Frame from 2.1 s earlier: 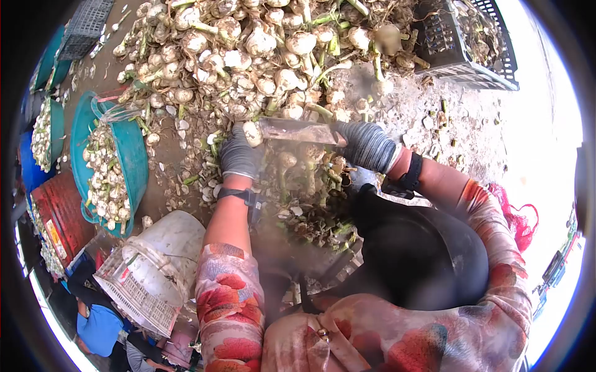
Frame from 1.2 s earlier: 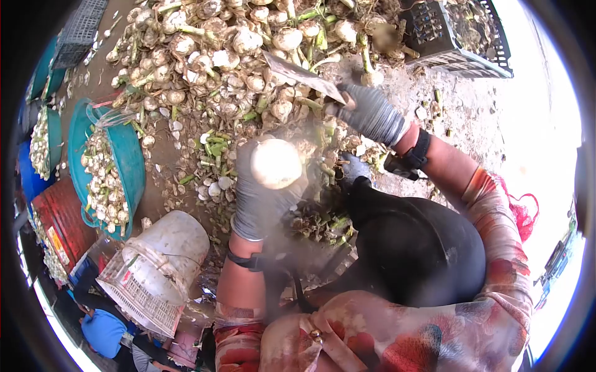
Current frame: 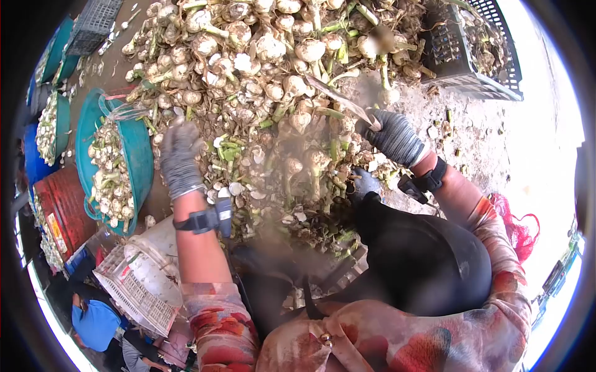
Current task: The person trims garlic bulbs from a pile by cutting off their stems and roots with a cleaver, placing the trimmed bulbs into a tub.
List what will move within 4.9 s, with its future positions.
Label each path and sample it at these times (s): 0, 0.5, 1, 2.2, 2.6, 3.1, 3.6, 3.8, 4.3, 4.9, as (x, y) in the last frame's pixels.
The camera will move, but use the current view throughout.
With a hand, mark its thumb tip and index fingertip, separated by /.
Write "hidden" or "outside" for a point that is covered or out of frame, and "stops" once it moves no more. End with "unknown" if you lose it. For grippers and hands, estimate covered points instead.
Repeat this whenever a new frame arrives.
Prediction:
steel cleaver: (337, 98) (315, 139) (311, 166) (351, 99) (322, 125) (287, 179) (336, 110) (321, 84) (295, 158) (360, 86)
garlic bulb: (300, 120) (298, 118) (298, 145) (95, 186) hidden hidden hidden hidden hidden hidden
garlic bulb: hidden hidden (290, 127) (290, 127) (288, 135) (285, 148) (310, 179) (320, 149) hidden hidden
left hand: (180, 132)/(178, 124) (312, 139)/(305, 125) (311, 167)/(304, 147) (108, 191)/(120, 172) (298, 136)/(276, 118) (293, 174)/(285, 151) (326, 179)/(301, 143) (335, 164)/(308, 125) (302, 156)/(298, 144) (278, 117)/(268, 96)
right hand: (361, 127)/(368, 126) (353, 148)/(356, 137) (359, 154)/(349, 139) (369, 131)/(377, 132) (349, 149)/(358, 142) (338, 171)/(332, 159) (362, 123)/(368, 119) (339, 138)/(336, 139) (339, 166)/(335, 141) (378, 124)/(375, 117)

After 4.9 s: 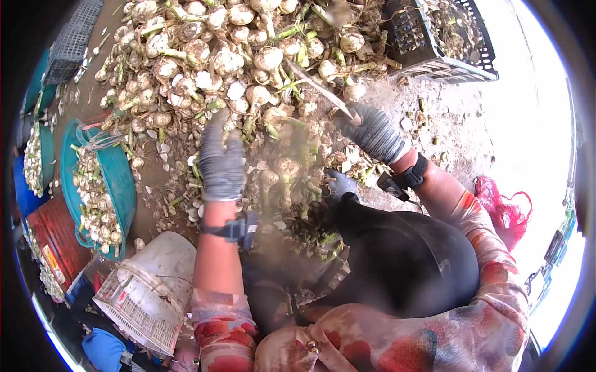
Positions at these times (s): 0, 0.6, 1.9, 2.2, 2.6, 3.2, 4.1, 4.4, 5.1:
steel cleaver: (319, 88) (308, 117) (270, 190) (306, 90) (302, 108) (271, 167) (295, 120) (271, 201) (265, 95)
garlic bulb: (275, 117) (272, 174) (263, 161) (171, 189) hidden hidden hidden hidden hidden
garlic bulb: (286, 168) (286, 168) (286, 168) (286, 168) (286, 168) (249, 152) (260, 192) (253, 174) (265, 183)
left hand: (239, 132)/(227, 112) (274, 153)/(275, 143) (279, 180)/(262, 149) (179, 204)/(164, 177) (200, 161)/(194, 151) (246, 169)/(250, 154) (278, 188)/(247, 163) (260, 185)/(257, 163) (288, 179)/(245, 144)
right hand: (342, 125)/(339, 117) (326, 144)/(329, 132) (319, 160)/(306, 151) (338, 108)/(338, 93) (327, 130)/(334, 116) (316, 172)/(309, 152) (326, 133)/(325, 122) (319, 175)/(307, 166) (275, 169)/(273, 153)

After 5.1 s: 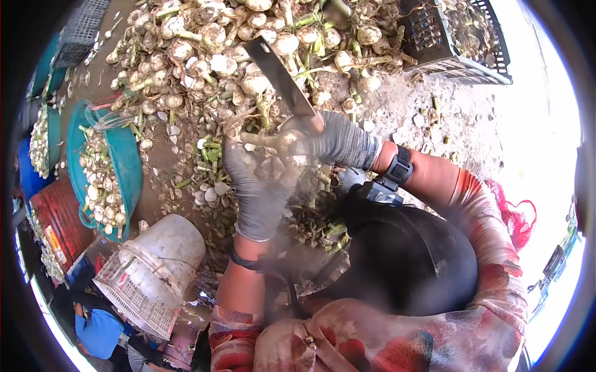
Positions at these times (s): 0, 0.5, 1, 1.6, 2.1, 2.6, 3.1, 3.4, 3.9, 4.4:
steel cleaver: (281, 79) (289, 131) (301, 132) (280, 185) (303, 106) (278, 156) (316, 93) (316, 106) (286, 175) (285, 182)
garlic bulb: (277, 166) (257, 172) hidden hidden hidden hidden hidden hidden hidden hidden
garlic bulb: (321, 116) (321, 116) (321, 116) (321, 116) (321, 116) (321, 116) (310, 121) (304, 124) (274, 148) (282, 150)
left hand: (301, 164)/(259, 127) (243, 156)/(237, 147) (286, 166)/(267, 151) (297, 173)/(277, 153) (307, 165)/(284, 139) (285, 147)/(285, 140) (225, 128)/(220, 119) (314, 138)/(295, 117) (285, 183)/(282, 160) (292, 172)/(291, 151)
right hand: (287, 153)/(286, 138) (331, 139)/(336, 132) (333, 149)/(340, 139) (330, 177)/(320, 167) (323, 148)/(321, 135) (318, 163)/(313, 141) (327, 126)/(341, 118) (324, 137)/(330, 131) (332, 170)/(321, 155) (328, 168)/(322, 155)

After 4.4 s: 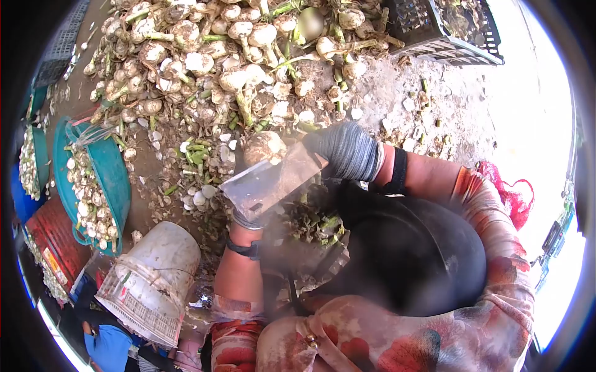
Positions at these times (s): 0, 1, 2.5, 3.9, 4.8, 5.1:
steel cleaver: (273, 181) (267, 145) (244, 96) (277, 105) (298, 122) (260, 117)
garlic bulb: hidden hidden (245, 156) (267, 139) (270, 160) (283, 151)
left hand: (278, 170)/(276, 147) (269, 150)/(258, 134) (273, 155)/(266, 140) (287, 140)/(274, 120) (299, 168)/(275, 142) (290, 150)/(274, 123)
right hand: (316, 162)/(309, 149) (308, 156)/(302, 129) (281, 141)/(290, 125) (311, 140)/(315, 125) (325, 143)/(325, 129) (292, 161)/(286, 138)

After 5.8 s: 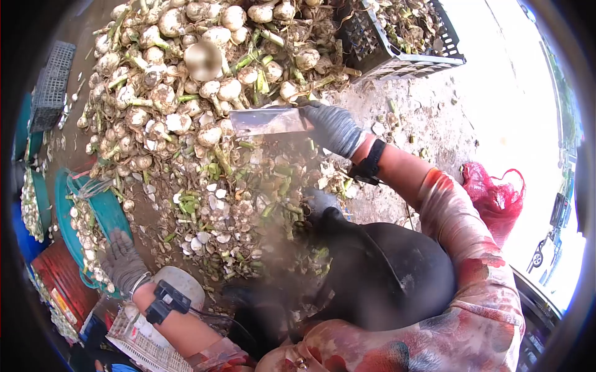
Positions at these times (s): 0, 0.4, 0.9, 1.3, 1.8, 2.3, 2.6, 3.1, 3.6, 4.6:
steel cleaver: (268, 121) (249, 113) (344, 115) (357, 79) (295, 114) (291, 73) (261, 72) (251, 170) (272, 114) (216, 216)
small garlic bulb: hidden hidden (232, 213) (230, 238) hidden hidden hidden hidden hidden hidden
thin green garlic stalk: hidden hidden hidden hidden (120, 332) (184, 191) (219, 168) (203, 225) hidden hidden
small garlic bulb: hidden hidden hidden hidden hidden (234, 191) (234, 206) (236, 232) hidden hidden
garlic bulb: (210, 136) (210, 136) (210, 136) (210, 136) (210, 136) (210, 136) (210, 136) (210, 136) (210, 136) (219, 182)
left hand: (105, 250)/(108, 235) (211, 188)/(213, 179) (197, 209)/(212, 196) (191, 232)/(206, 215) (129, 330)/(129, 327) (201, 200)/(202, 188) (244, 170)/(248, 162) (217, 225)/(228, 213) (140, 298)/(125, 295) (234, 203)/(231, 187)
right hand: (306, 128)/(303, 115) (279, 141)/(281, 129) (343, 122)/(351, 123) (355, 120)/(355, 116) (307, 142)/(311, 138) (304, 104)/(307, 93) (278, 102)/(284, 95) (278, 213)/(269, 191) (290, 157)/(288, 145) (263, 196)/(255, 185)

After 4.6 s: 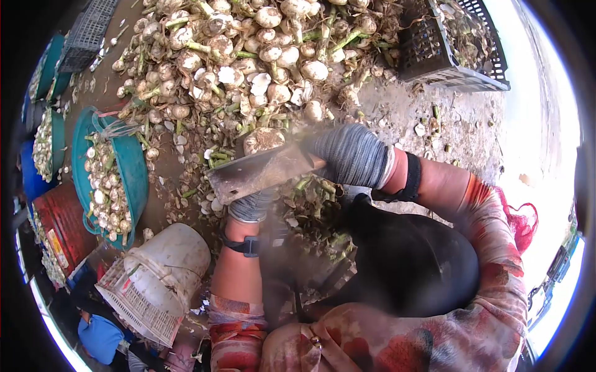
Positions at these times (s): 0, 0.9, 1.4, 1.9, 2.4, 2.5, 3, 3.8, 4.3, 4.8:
steel cleaver: (262, 172) (258, 160) (328, 105) (306, 175) (302, 125) (276, 106) (282, 153) (317, 121) (291, 179) (363, 84)
garlic bulb: (264, 142) (286, 175) (130, 205) hidden hidden hidden hidden hidden hidden hidden
garlic bulb: hidden hidden (276, 155) (291, 152) (293, 160) (282, 167) (278, 169) (270, 173) (273, 168) (84, 211)
left hand: (276, 166)/(275, 150) (284, 168)/(283, 143) (115, 206)/(115, 191) (292, 159)/(285, 139) (298, 170)/(287, 157) (300, 166)/(281, 143) (291, 162)/(271, 138) (298, 177)/(271, 156) (301, 188)/(278, 161) (123, 170)/(126, 150)
right hand: (316, 162)/(311, 150) (299, 178)/(292, 142) (352, 132)/(354, 130) (341, 174)/(338, 163) (313, 160)/(317, 144) (301, 153)/(306, 142) (323, 159)/(326, 146) (345, 142)/(345, 130) (336, 167)/(329, 156) (369, 116)/(375, 115)

